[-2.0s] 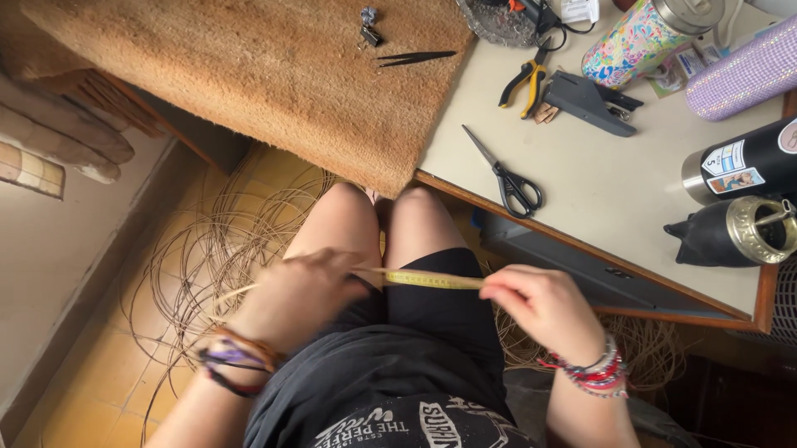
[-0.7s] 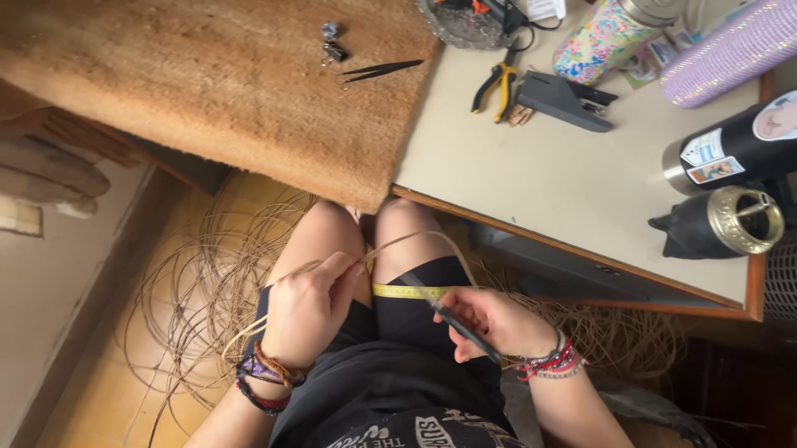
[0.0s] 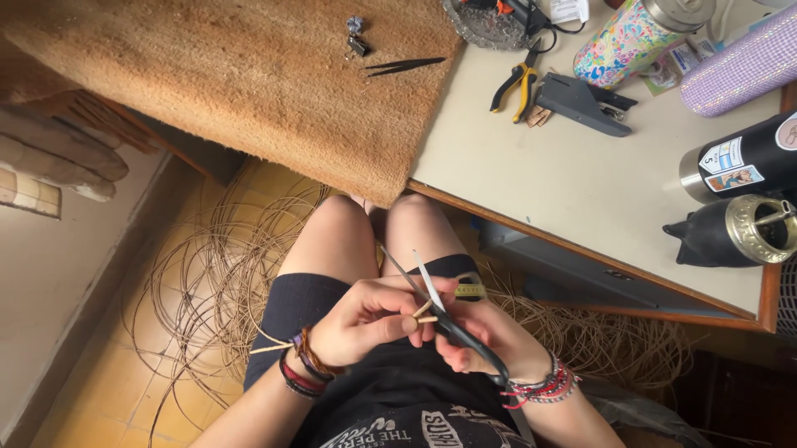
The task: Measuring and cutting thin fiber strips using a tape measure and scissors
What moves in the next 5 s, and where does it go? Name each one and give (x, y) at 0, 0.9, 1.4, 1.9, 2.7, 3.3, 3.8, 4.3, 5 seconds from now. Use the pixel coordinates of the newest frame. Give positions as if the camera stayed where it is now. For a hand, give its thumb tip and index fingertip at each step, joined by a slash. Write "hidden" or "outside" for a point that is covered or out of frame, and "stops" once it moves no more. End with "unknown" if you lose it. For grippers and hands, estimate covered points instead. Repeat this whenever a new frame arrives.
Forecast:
black-handled scissors: (443, 317) (476, 182) stops
bundle of thin tan fiber strips: (305, 341) (279, 340) (277, 345) (373, 350) (359, 309) (357, 319) (421, 296) (396, 252) (407, 287)
left hand: (417, 323)/(413, 348) (417, 278)/(432, 291) (414, 247)/(431, 240) (401, 229)/(419, 237) (452, 312)/(439, 300) (474, 328)/(448, 303) (416, 311)/(366, 233) (326, 265)/(314, 263) (379, 287)/(358, 233)
right hand: (454, 358)/(436, 341) (475, 231)/(462, 208) (429, 274)/(419, 266) (427, 283)/(421, 301) (455, 305)/(464, 322) (458, 317)/(469, 326) (497, 307)/(502, 311) (557, 290)/(568, 310) (519, 301)/(516, 302)

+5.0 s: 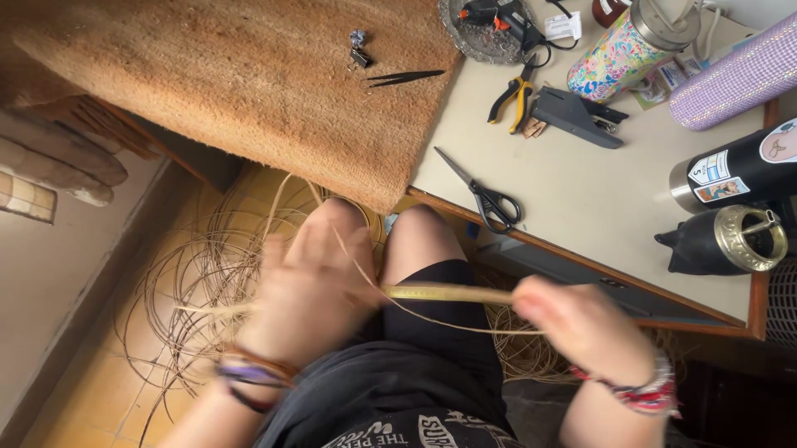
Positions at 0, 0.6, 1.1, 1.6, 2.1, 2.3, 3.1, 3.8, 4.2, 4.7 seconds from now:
black-handled scissors: (477, 189) (477, 189) (477, 189) (477, 189) (477, 189) (477, 189) (477, 189) (482, 206) (450, 292) (451, 303)
bundle of thin tan fiber strips: (411, 294) (411, 296) (387, 266) (381, 264) (378, 281) (394, 296) (347, 318) (296, 312) (302, 313) (315, 324)
left hand: (384, 293)/(364, 240) (398, 315)/(382, 239) (343, 278)/(323, 282) (321, 279)/(330, 268) (340, 297)/(352, 288) (395, 325)/(381, 265) (460, 330)/(453, 269) (385, 251)/(382, 255) (394, 266)/(388, 273) (421, 302)/(416, 305)
right hand: (521, 308)/(518, 309) (531, 307)/(528, 310) (534, 300)/(533, 305) (531, 288)/(531, 300) (497, 297)/(495, 297) (469, 305)/(474, 306) (460, 302)/(447, 302) (499, 237)/(499, 214) (455, 332)/(434, 309) (446, 348)/(440, 316)

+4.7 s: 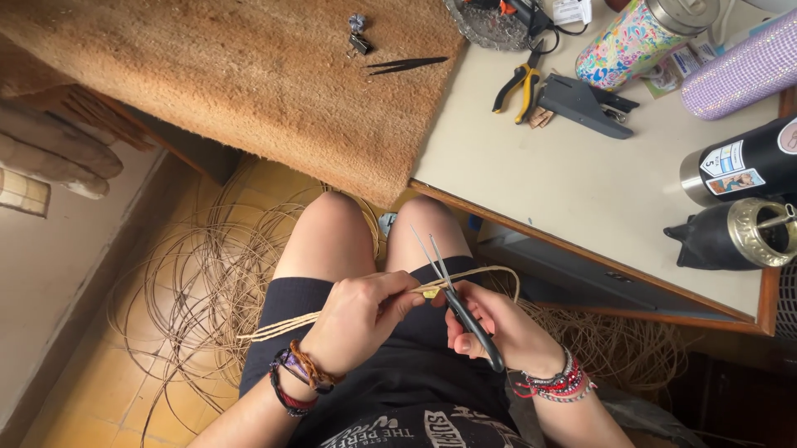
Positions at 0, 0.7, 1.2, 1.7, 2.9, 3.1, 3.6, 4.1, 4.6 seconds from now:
black-handled scissors: (452, 299) (456, 297) (494, 186) (488, 182) stops
bundle of thin tan fiber strips: (311, 320) (309, 334) (294, 338) (287, 336) (298, 345) (297, 345) (299, 346) (308, 349) (438, 280)
left hand: (421, 296)/(416, 299) (428, 306)/(427, 330) (426, 285)/(433, 299) (426, 276)/(433, 293) (436, 289)/(441, 312) (435, 294)/(448, 308) (402, 252)/(424, 247) (421, 263)/(436, 271) (313, 163)/(318, 168)
right hand: (446, 344)/(440, 310) (458, 330)/(440, 315) (509, 213)/(511, 188) (443, 269)/(433, 266) (441, 277)/(434, 258) (439, 281)/(433, 270) (443, 284)/(440, 263) (426, 292)/(440, 287) (457, 295)/(456, 317)

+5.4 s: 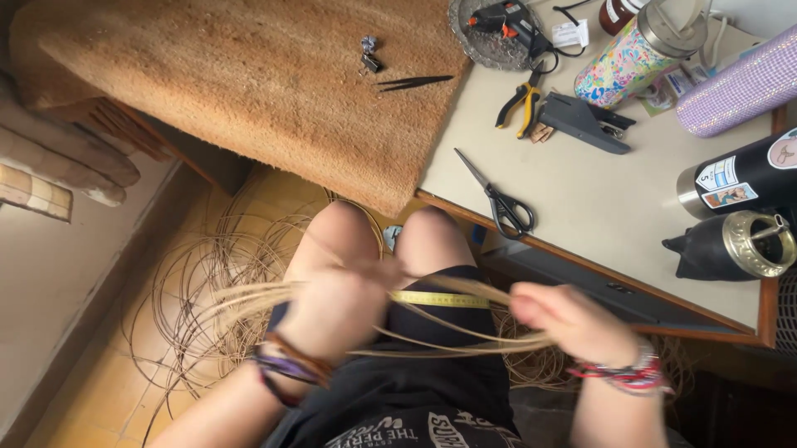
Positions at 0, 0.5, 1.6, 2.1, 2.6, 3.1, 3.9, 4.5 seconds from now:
bundle of thin tan fiber strips: (417, 283) (370, 331) (410, 237) (412, 254) (423, 284) (358, 313) (384, 263) (390, 288)
left hand: (339, 240)/(459, 244) (496, 347)/(461, 316) (318, 239)/(304, 249) (311, 267)/(322, 255) (375, 296)/(391, 292) (457, 322)/(437, 322) (318, 273)/(311, 275) (376, 298)/(362, 294)
right hand: (516, 309)/(518, 318) (472, 332)/(479, 342) (540, 299)/(561, 315) (561, 302)/(574, 318) (524, 307)/(520, 309) (474, 321)/(475, 317) (532, 295)/(535, 308) (506, 306)/(505, 312)

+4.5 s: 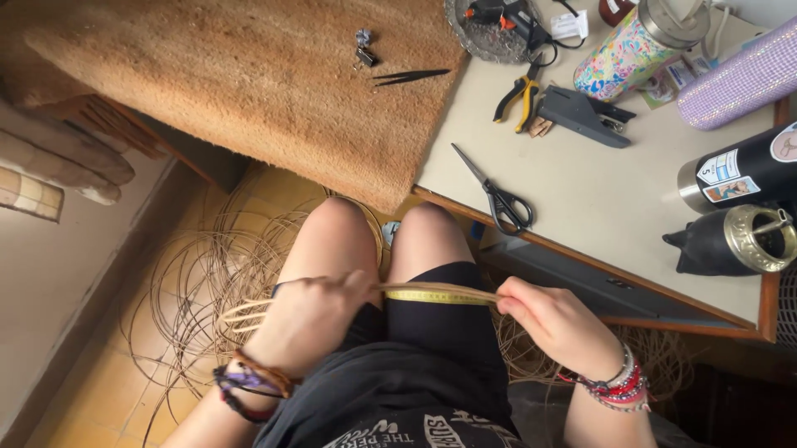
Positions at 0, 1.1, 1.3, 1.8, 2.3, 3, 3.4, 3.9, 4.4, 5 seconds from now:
black-handled scissors: (492, 188) (492, 216) (472, 297) (452, 300) (480, 286) (500, 194) stops
bundle of thin tan fiber strips: (386, 287) (299, 311) (303, 306) (319, 320) (294, 339) (305, 319) (301, 335) (422, 276) (430, 291) (466, 286)
left hand: (372, 298)/(357, 294) (389, 249)/(386, 254) (389, 252)/(372, 265) (417, 297)/(411, 300) (412, 289)/(414, 317) (425, 279)/(425, 311) (403, 236)/(429, 238) (408, 213)/(427, 233) (296, 184)/(312, 196) (370, 271)/(358, 273)
right hand: (504, 304)/(504, 311) (507, 250)/(506, 220) (475, 350)/(465, 316) (447, 331)/(433, 316) (475, 312)/(461, 300) (499, 230)/(491, 212) (457, 272)/(451, 282) (442, 267)/(409, 280) (496, 315)/(490, 323) (528, 317)/(548, 331)

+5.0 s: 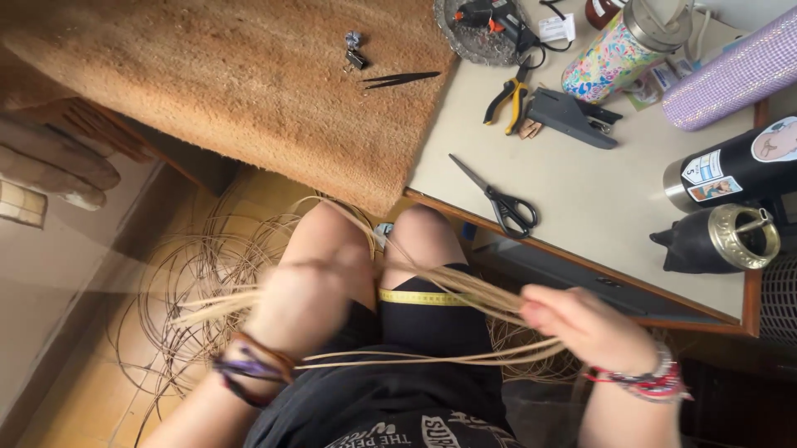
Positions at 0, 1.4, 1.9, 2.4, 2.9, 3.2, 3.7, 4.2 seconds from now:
bundle of thin tan fiber strips: (461, 284) (457, 267) (444, 294) (367, 318) (437, 303) (431, 279) (417, 296) (342, 311)
left hand: (365, 270)/(353, 272) (312, 262)/(321, 255) (387, 298)/(400, 292) (486, 353)/(461, 318) (415, 325)/(409, 300) (346, 289)/(349, 290) (382, 312)/(403, 303) (425, 311)/(427, 310)
right hand: (522, 313)/(542, 327) (549, 300)/(569, 318) (512, 305)/(518, 316) (475, 328)/(484, 328) (490, 316)/(503, 321) (521, 303)/(524, 309) (477, 311)/(474, 305) (457, 314)/(462, 313)

